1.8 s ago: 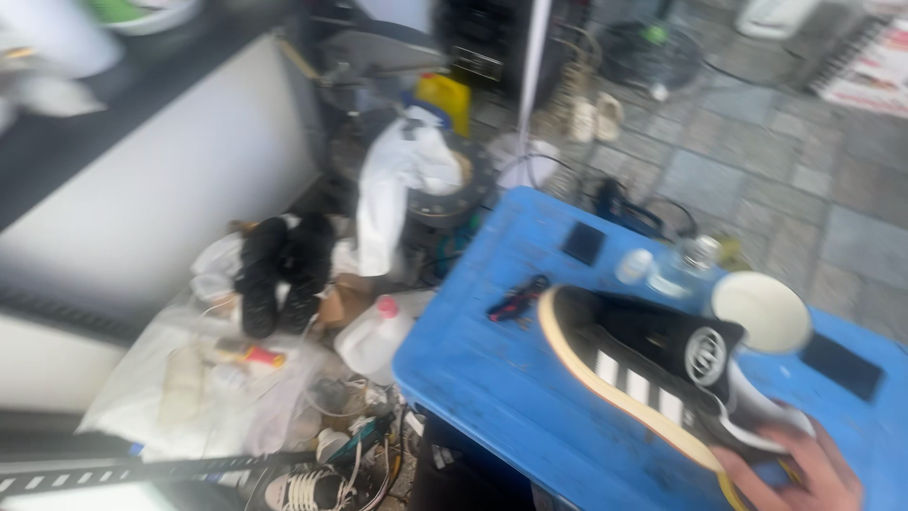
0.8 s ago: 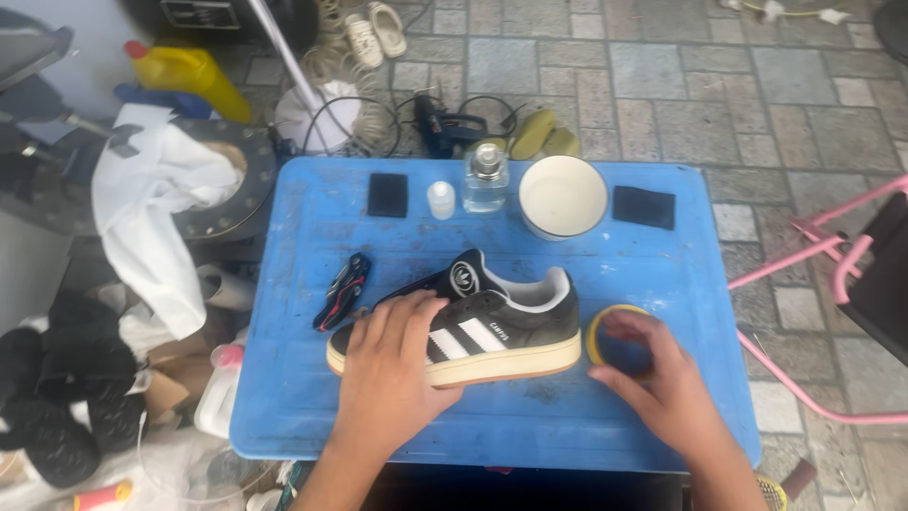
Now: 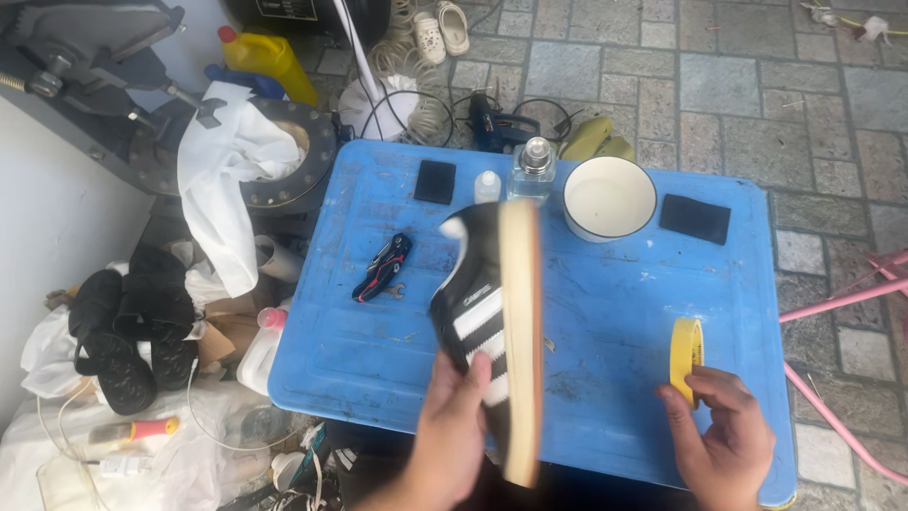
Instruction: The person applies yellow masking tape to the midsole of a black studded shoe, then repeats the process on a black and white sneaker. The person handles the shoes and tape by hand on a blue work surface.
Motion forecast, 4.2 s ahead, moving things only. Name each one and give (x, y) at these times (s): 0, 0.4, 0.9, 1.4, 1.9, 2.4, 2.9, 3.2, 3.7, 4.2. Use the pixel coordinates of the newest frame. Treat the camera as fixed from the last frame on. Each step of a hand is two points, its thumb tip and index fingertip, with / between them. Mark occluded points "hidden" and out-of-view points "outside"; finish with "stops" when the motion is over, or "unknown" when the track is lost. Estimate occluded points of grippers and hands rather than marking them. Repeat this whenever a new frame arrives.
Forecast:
black sneaker with white stripes: (492, 334) (507, 353) (510, 369) (507, 361) (517, 363) stops
yellow masking tape roll: (687, 361) (646, 365) (661, 345) (669, 370) (638, 409) (650, 441) (664, 447) (664, 449) (648, 444) (682, 406)
left hand: (481, 357)/(484, 323) (522, 382)/(512, 346) (545, 502)/(542, 415) (532, 434)/(540, 376) (616, 416)/(630, 379) (626, 446)/(627, 431) (619, 471)/(618, 457) (668, 507)/(641, 404) (630, 437)/(633, 417) (604, 415)/(595, 401)
right hand: (667, 389)/(699, 376) (606, 404)/(643, 366) (616, 381)/(642, 341) (683, 388)/(719, 360) (651, 451)/(714, 441) (654, 478)/(709, 481) (656, 486)/(689, 457) (655, 493)/(697, 455) (641, 483)/(662, 455) (640, 441)/(667, 410)

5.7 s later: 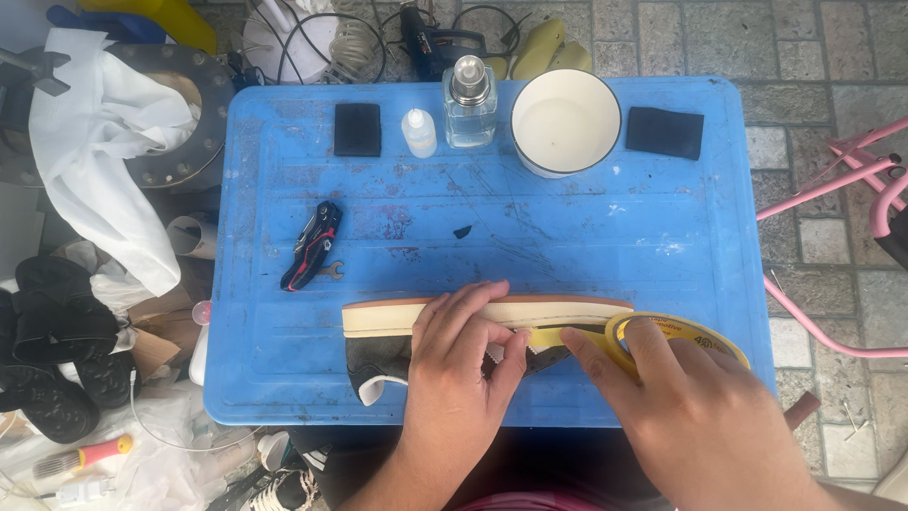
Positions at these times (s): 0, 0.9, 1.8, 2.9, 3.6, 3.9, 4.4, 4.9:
yellow masking tape roll: (677, 355) (666, 359) (663, 358) (660, 362) (661, 364) (659, 363) (659, 364) (654, 369)
left hand: (524, 338)/(504, 338) (522, 334)/(502, 337) (521, 334)/(502, 341) (535, 339)/(515, 283) (537, 333)/(526, 291) (535, 333)/(525, 291) (517, 336)/(528, 288) (509, 339)/(534, 292)
right hand: (637, 384)/(584, 327) (625, 386)/(578, 330) (624, 383)/(576, 328) (623, 390)/(572, 329) (619, 394)/(573, 331) (618, 393)/(572, 329) (621, 391)/(574, 330) (599, 398)/(567, 330)

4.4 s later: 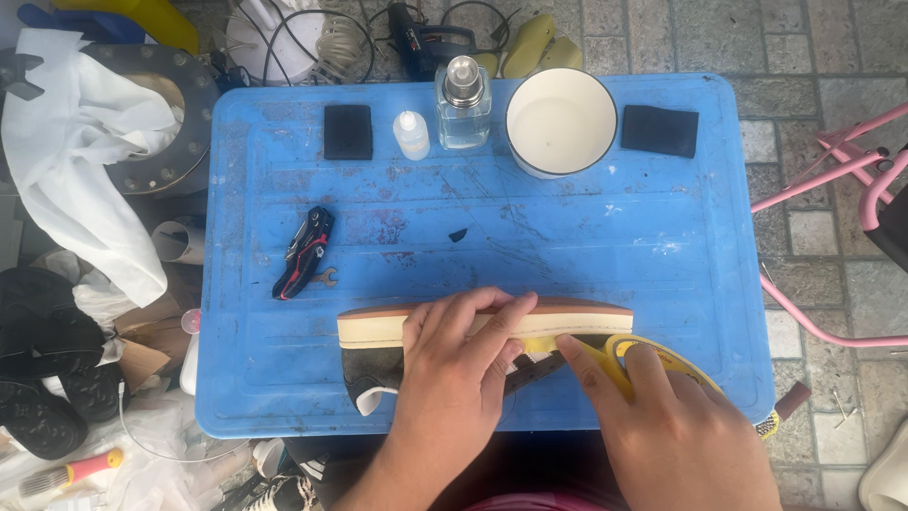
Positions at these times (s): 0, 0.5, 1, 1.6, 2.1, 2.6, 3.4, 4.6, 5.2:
black sneaker with white stripes: (480, 346) (483, 352) (484, 357) (490, 356) (491, 353) stops
yellow masking tape roll: (663, 372) (658, 377) (655, 379) (659, 380) (688, 367) (692, 361) (680, 368) (689, 366) (690, 362)
left hand: (519, 346)/(529, 298) (510, 350)/(536, 302) (514, 353)/(537, 306) (562, 343)/(564, 303) (560, 340)/(564, 303) (558, 340)/(562, 302) (560, 343)/(561, 304) (581, 341)/(568, 310) (581, 338)/(566, 308)
right hand: (624, 399)/(575, 337) (602, 406)/(568, 338) (599, 407)/(563, 335) (605, 431)/(577, 357) (636, 416)/(599, 350) (655, 408)/(600, 339) (641, 406)/(599, 349) (646, 393)/(616, 341) (651, 392)/(617, 339)

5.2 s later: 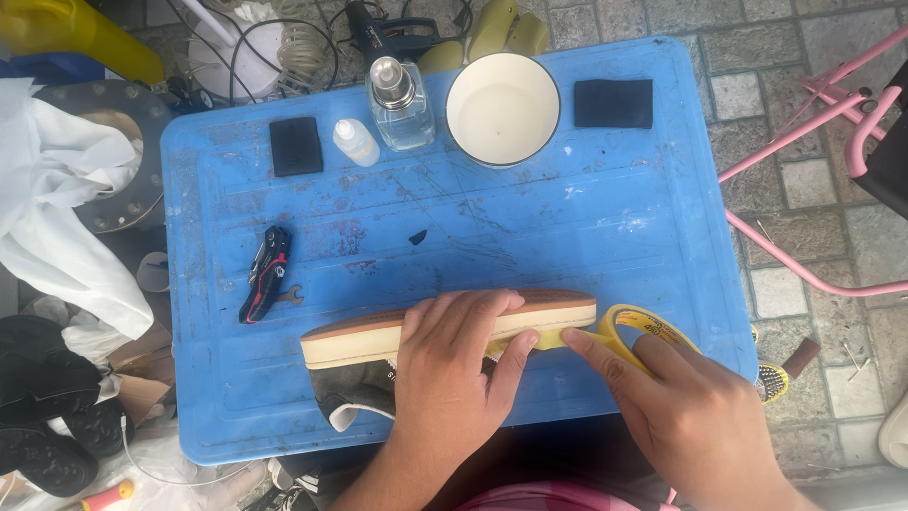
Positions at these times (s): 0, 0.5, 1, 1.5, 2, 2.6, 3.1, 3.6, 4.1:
black sneaker with white stripes: (447, 351) (449, 350) (448, 351) (441, 358) (426, 378) (417, 373) stops
yellow masking tape roll: (651, 343) (648, 348) (642, 342) (628, 344) (603, 339) (588, 325) stops
left hand: (533, 332)/(515, 303) (534, 331)/(515, 304) (515, 340)/(513, 299) (519, 364)/(505, 296) (504, 386)/(477, 303) (502, 338)/(489, 301) (500, 337)/(487, 301) (498, 338)/(487, 302) (507, 369)/(476, 301)
right hand: (618, 377)/(574, 327) (609, 376)/(571, 326) (601, 375)/(570, 326) (594, 377)/(565, 328) (580, 382)/(554, 346) (574, 369)/(540, 331) (576, 367)/(541, 328) (575, 365)/(538, 326) (572, 358)/(538, 320)

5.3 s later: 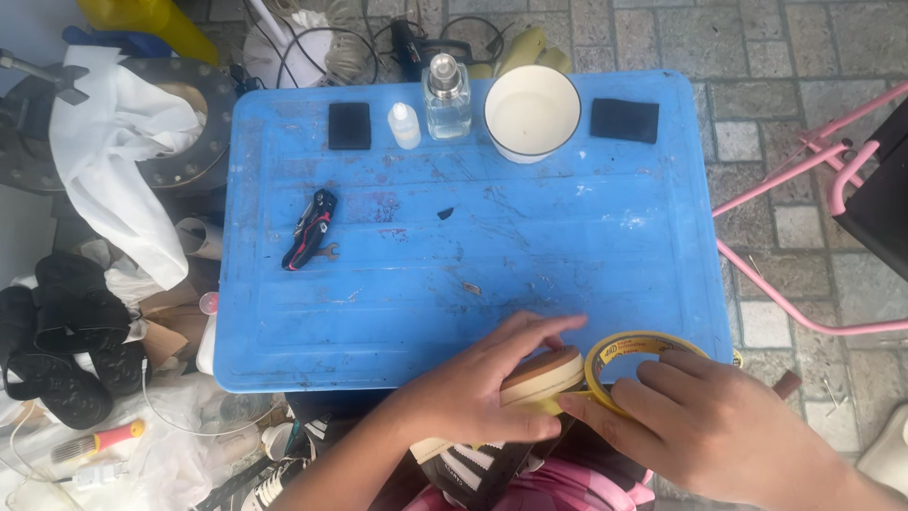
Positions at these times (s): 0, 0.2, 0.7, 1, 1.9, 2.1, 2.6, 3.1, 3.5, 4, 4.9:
black sneaker with white stripes: (494, 423) (497, 423) (506, 421) (505, 422) (504, 425) (491, 430) (482, 427) (480, 425) stops
yellow masking tape roll: (647, 372) (644, 374) (645, 375) (642, 381) (613, 403) (601, 410) (604, 410) (597, 408) (590, 403) (588, 402) (569, 403)
left hand: (552, 435)/(574, 331) (550, 418)/(581, 348) (547, 425)/(584, 349) (545, 423)/(585, 349) (530, 419)/(562, 360) (517, 426)/(551, 371) (509, 427)/(542, 372) (501, 424)/(536, 370) (491, 422)/(525, 366) (489, 416)/(524, 365) (483, 409)/(518, 363)
right hand: (633, 438)/(571, 391) (638, 445)/(579, 402) (635, 440)/(591, 395) (622, 440)/(588, 395) (609, 466)/(573, 424) (596, 471)/(558, 430) (584, 461)/(552, 414) (576, 453)/(547, 410) (570, 453)/(536, 409) (571, 453)/(532, 405) (556, 448)/(533, 402)

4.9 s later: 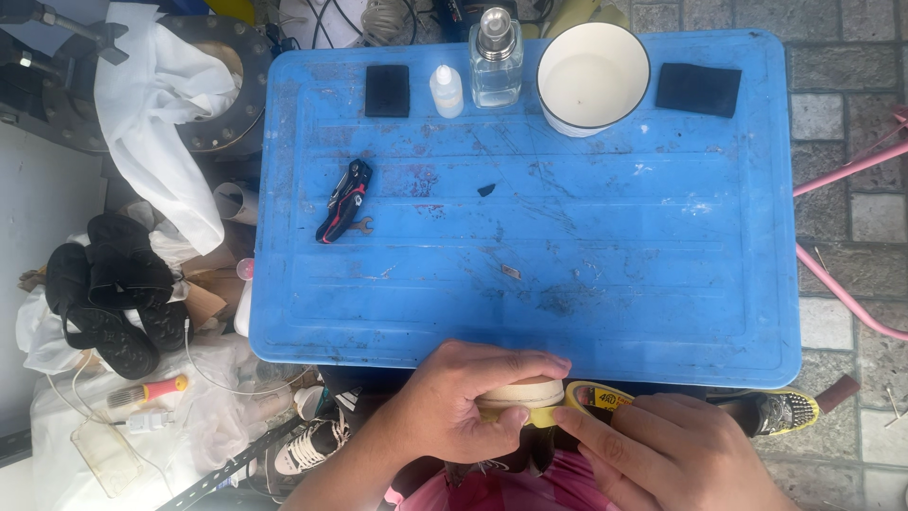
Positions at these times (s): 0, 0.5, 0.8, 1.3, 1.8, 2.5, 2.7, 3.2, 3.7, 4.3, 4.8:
black sneaker with white stripes: (508, 422) (506, 422) (503, 422) (487, 428) (478, 423) (481, 422) (483, 422) (480, 419) (478, 416) (458, 424) (435, 433)
yellow masking tape roll: (610, 407) (602, 410) (596, 411) (577, 421) (579, 415) (582, 408) (604, 403) (578, 405) (568, 412) (549, 428) (532, 439)
left hand: (517, 409)/(559, 365) (515, 408)/(555, 365) (514, 409)/(554, 365) (504, 414)/(529, 381) (491, 411)/(516, 378) (493, 408)/(519, 377) (500, 410)/(524, 376) (494, 404)/(518, 373) (490, 401)/(513, 372) (479, 401)/(492, 377) (449, 417)/(464, 397)
right hand: (593, 453)/(571, 405) (587, 453)/(567, 408) (580, 452)/(559, 406) (576, 477)/(555, 430) (570, 451)/(529, 414) (568, 443)/(537, 406) (576, 443)/(538, 404) (562, 443)/(532, 402) (551, 444)/(527, 406) (547, 474)/(522, 409) (520, 490)/(505, 441)

